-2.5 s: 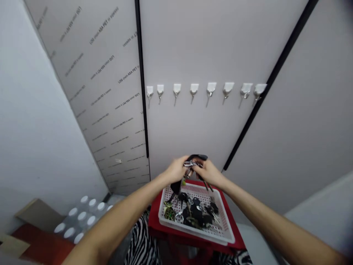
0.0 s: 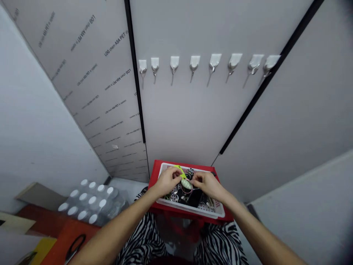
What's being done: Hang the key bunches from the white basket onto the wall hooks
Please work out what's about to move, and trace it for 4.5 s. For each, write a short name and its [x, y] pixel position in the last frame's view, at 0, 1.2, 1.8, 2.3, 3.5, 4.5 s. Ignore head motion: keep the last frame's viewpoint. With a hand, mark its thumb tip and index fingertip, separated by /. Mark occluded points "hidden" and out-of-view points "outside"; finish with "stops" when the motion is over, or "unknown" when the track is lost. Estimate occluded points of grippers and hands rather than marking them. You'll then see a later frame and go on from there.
keychain with pale green bow, neon yellow tag and black strap: [185, 182] [184, 174] [183, 177] [182, 181] [158, 137] [149, 116]
left hand: [180, 179]/[182, 177] [183, 166]/[184, 167] [187, 166]/[191, 171] [186, 168]/[190, 173] [159, 111]/[161, 110] [141, 92]/[140, 91]
right hand: [191, 182]/[195, 186] [191, 167]/[191, 169] [192, 167]/[189, 173] [188, 162]/[188, 162] [153, 103]/[154, 100] [146, 84]/[145, 81]

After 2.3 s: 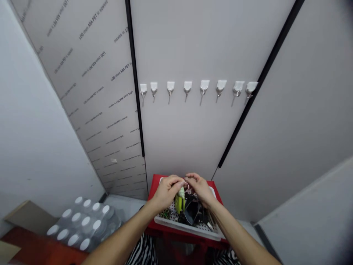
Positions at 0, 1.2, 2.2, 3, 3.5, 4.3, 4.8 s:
keychain with pale green bow, neon yellow tag and black strap: [181, 197] [157, 153] [149, 132] [144, 132] stops
black car fob on brown braided strap: hidden hidden hidden [185, 201] [190, 192] [181, 174] [154, 109]
left hand: [183, 183]/[187, 188] [158, 129]/[159, 128] [141, 111]/[141, 110] [176, 199]/[178, 193] [178, 195]/[179, 192] [185, 171]/[183, 170] [155, 109]/[157, 111]
right hand: [186, 177]/[186, 177] [152, 122]/[153, 120] [146, 105]/[145, 102] [189, 197]/[187, 196] [190, 187]/[192, 186] [181, 161]/[183, 160] [150, 97]/[152, 100]

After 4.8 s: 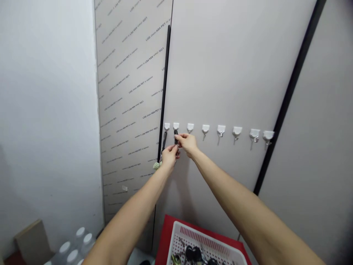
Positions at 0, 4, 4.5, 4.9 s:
left hand: [178, 146]/[180, 148] [189, 250]/[191, 246] [190, 247]/[192, 246] [189, 242]/[190, 241]

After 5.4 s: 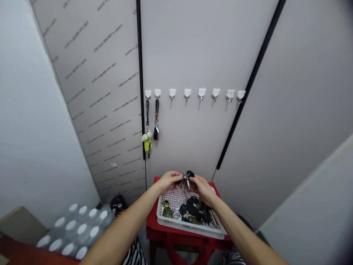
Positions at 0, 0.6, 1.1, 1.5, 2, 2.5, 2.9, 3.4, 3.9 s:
silver and black keys on metal clip: [186, 178] [188, 173] [187, 169] [179, 141] [173, 116] [173, 118] [170, 119] stops
left hand: [183, 176]/[182, 177] [194, 174]/[193, 166] [187, 161]/[181, 155] [180, 131]/[181, 132] [173, 102]/[175, 105] [174, 109]/[175, 111] [170, 136]/[168, 130] [183, 209]/[186, 203] [177, 199]/[182, 196]
right hand: [188, 178]/[187, 179] [193, 168]/[195, 163] [190, 158]/[192, 154] [179, 126]/[183, 123] [173, 100]/[174, 99] [173, 108]/[173, 106] [185, 160]/[184, 158] [202, 207]/[196, 197] [206, 203]/[200, 203]

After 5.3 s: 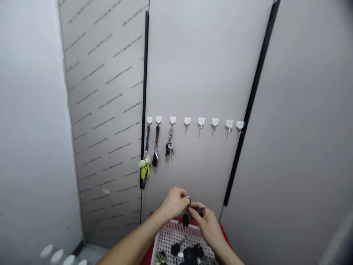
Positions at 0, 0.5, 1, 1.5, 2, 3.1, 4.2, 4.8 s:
black-headed brass keys on metal clip: [188, 214] [188, 187] [187, 143] [184, 144] stops
black-headed keys on small ring: hidden hidden hidden hidden hidden [210, 242] [192, 231] [201, 183]
left hand: [185, 201]/[188, 204] [187, 169]/[189, 169] [186, 144]/[185, 142] [181, 156]/[180, 150] [185, 251]/[190, 244] [190, 257]/[190, 243] [187, 227]/[189, 219] [199, 187]/[199, 179]
right hand: [189, 209]/[187, 210] [189, 173]/[187, 175] [186, 132]/[185, 136] [187, 144]/[188, 143] [201, 248]/[196, 246] [208, 235]/[210, 237] [193, 228]/[192, 225] [207, 176]/[204, 174]

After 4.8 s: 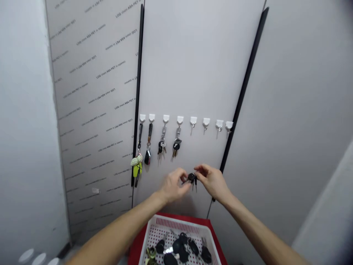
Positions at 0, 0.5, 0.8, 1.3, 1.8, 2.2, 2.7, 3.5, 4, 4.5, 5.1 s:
black-headed keys on small ring: [191, 180] [194, 134] [192, 132] [191, 136] stops
black keys on silver ring clasp: hidden hidden hidden hidden [183, 242] [182, 241] [186, 229] [185, 205] [185, 201] [192, 193] [205, 138]
left hand: [189, 183]/[189, 176] [189, 134]/[190, 133] [186, 133]/[187, 131] [183, 176]/[185, 172] [174, 243]/[177, 237] [174, 244]/[178, 239] [185, 228]/[189, 224] [186, 194]/[184, 193] [189, 189]/[186, 190] [194, 188]/[193, 186] [212, 156]/[210, 149]
right hand: [197, 173]/[194, 171] [197, 127]/[196, 126] [196, 128]/[193, 127] [197, 169]/[193, 165] [191, 236]/[191, 240] [190, 239]/[192, 243] [189, 220]/[190, 226] [191, 203]/[192, 202] [191, 197]/[188, 193] [201, 181]/[200, 179] [209, 128]/[208, 127]

